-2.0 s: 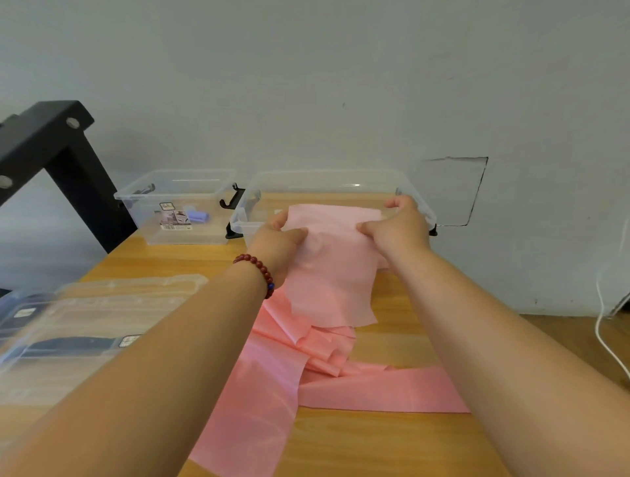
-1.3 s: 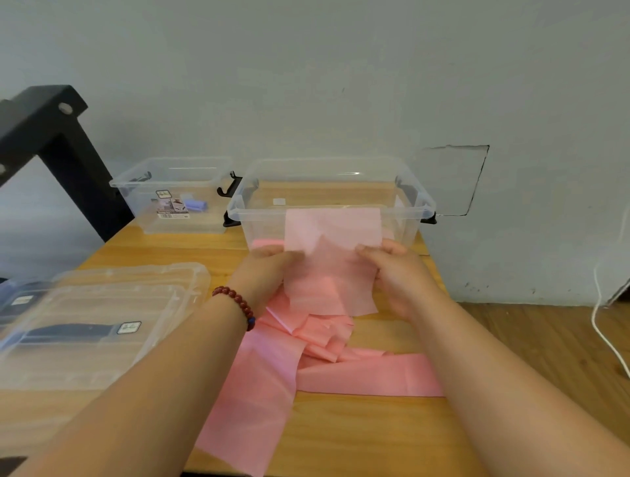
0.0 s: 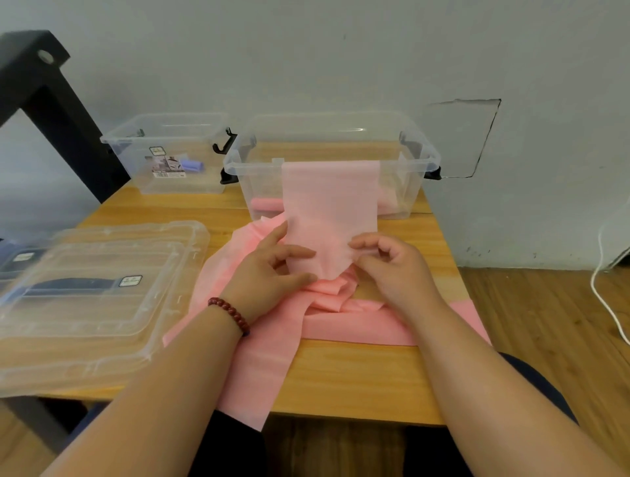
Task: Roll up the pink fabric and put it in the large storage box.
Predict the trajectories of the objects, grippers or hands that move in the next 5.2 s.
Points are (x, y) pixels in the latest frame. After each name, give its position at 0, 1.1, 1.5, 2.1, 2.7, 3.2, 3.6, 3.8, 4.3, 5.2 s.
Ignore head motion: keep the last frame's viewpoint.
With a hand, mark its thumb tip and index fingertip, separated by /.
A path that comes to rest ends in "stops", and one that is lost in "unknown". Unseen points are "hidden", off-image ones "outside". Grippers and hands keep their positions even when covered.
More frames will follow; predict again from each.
left hand: (313, 276)/(316, 253) (293, 259)/(301, 249) (284, 246)/(289, 243) (292, 253)/(300, 245) (296, 241)/(302, 237) (287, 263)/(296, 250) (285, 241)/(292, 240) (279, 236)/(288, 229) (280, 241)/(289, 237) (281, 234)/(289, 233)
right hand: (356, 258)/(349, 245) (373, 264)/(361, 239) (371, 242)/(368, 236) (361, 254)/(357, 245) (368, 239)/(371, 237) (358, 259)/(357, 251) (358, 240)/(360, 244) (361, 236)/(361, 243) (361, 247)/(362, 241) (369, 241)/(370, 240)

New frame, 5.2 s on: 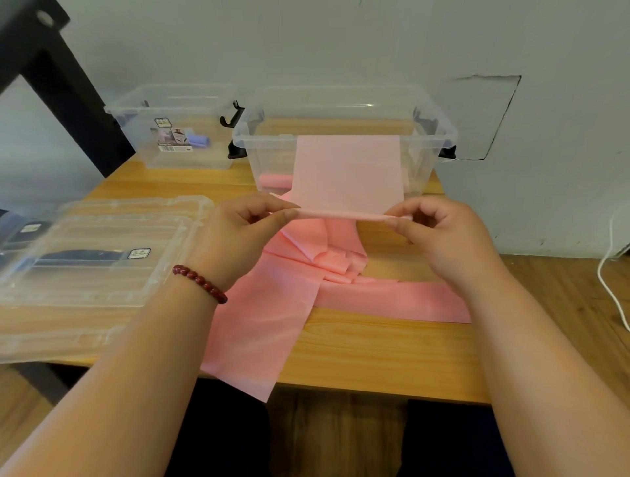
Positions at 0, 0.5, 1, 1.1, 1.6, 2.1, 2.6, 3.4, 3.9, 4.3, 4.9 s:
left hand: (293, 208)/(301, 207) (293, 203)/(301, 202) (297, 199)/(302, 187) (293, 195)/(300, 190) (286, 182)/(295, 176) (284, 187)/(295, 185) (294, 192)/(296, 177) (300, 199)/(289, 188) (299, 204)/(298, 203) (309, 214)/(308, 201) (305, 218)/(306, 212)
right hand: (383, 218)/(385, 216) (380, 211)/(380, 215) (386, 197)/(388, 202) (383, 199)/(386, 208) (385, 192)/(388, 191) (383, 196)/(385, 190) (389, 197)/(398, 185) (390, 199)/(397, 185) (398, 196)/(397, 192) (389, 217)/(392, 204) (385, 221)/(388, 213)

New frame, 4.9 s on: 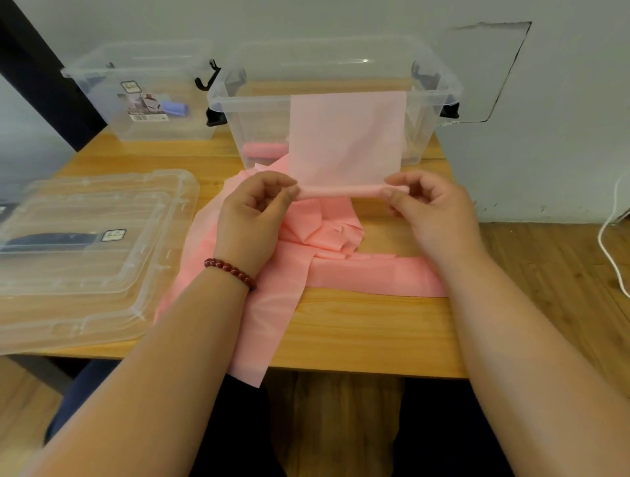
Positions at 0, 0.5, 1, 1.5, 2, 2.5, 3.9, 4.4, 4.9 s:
left hand: (293, 189)/(294, 182) (295, 190)/(293, 179) (287, 188)/(291, 179) (296, 189)/(296, 186) (293, 192)/(293, 173) (291, 189)/(294, 179) (290, 184)/(286, 175) (293, 185)/(295, 181) (293, 192)/(291, 168)
right hand: (381, 190)/(385, 180) (394, 183)/(397, 178) (389, 181)/(388, 174) (386, 187)/(389, 188) (384, 191)/(392, 184) (390, 182)/(394, 179) (397, 180)/(401, 175) (389, 182)/(392, 179) (389, 186)/(393, 177)

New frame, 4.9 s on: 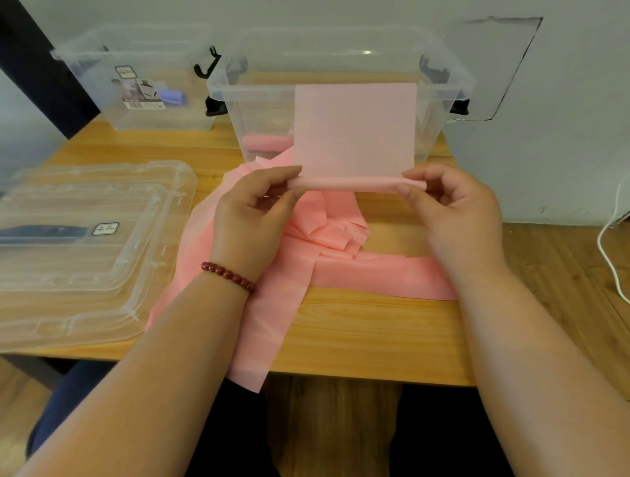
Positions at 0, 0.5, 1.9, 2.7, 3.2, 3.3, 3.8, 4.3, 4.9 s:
left hand: (297, 188)/(296, 162) (300, 185)/(298, 167) (303, 177)/(306, 166) (298, 167)/(300, 153) (297, 171)/(296, 160) (297, 171)/(298, 160) (296, 178)/(297, 166) (296, 182)/(297, 171) (295, 177)/(293, 158)
right hand: (398, 183)/(403, 174) (394, 187)/(400, 173) (400, 181)/(403, 178) (402, 175)/(412, 162) (403, 175)/(406, 174) (404, 175)/(409, 168) (401, 178)/(404, 175) (406, 174)/(407, 167) (406, 178)/(406, 165)

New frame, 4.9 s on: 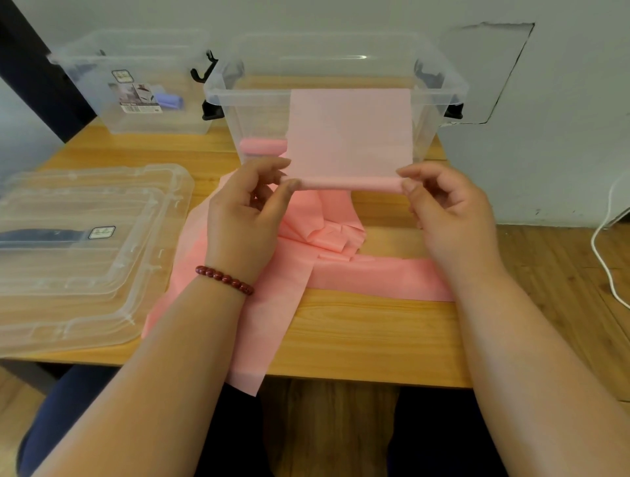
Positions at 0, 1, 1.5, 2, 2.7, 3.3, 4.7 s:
left hand: (291, 180)/(289, 162) (293, 182)/(289, 167) (292, 185)/(293, 159) (296, 186)/(295, 163) (295, 191)/(294, 174) (289, 186)/(289, 163) (289, 187)/(293, 167)
right hand: (401, 182)/(401, 169) (393, 186)/(400, 183) (390, 188)/(395, 172) (402, 179)/(404, 171) (400, 181)/(402, 176) (392, 188)/(400, 164) (394, 186)/(399, 163)

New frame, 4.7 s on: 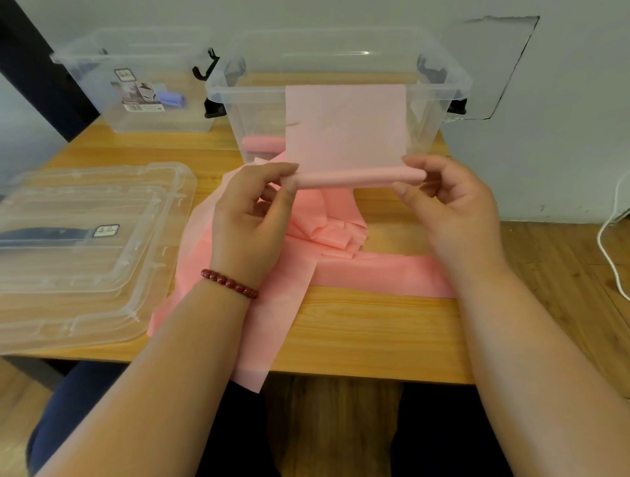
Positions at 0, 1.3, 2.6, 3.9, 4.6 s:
pink fabric strip: (346, 140) (346, 141) (345, 137) (341, 130) (341, 126)
left hand: (291, 184)/(295, 163) (288, 179)/(287, 163) (291, 172)/(288, 156) (279, 150)/(277, 151) (280, 140)/(285, 131)
right hand: (396, 183)/(402, 159) (386, 190)/(398, 171) (393, 180)/(394, 164) (378, 139)/(384, 135) (384, 138)/(391, 133)

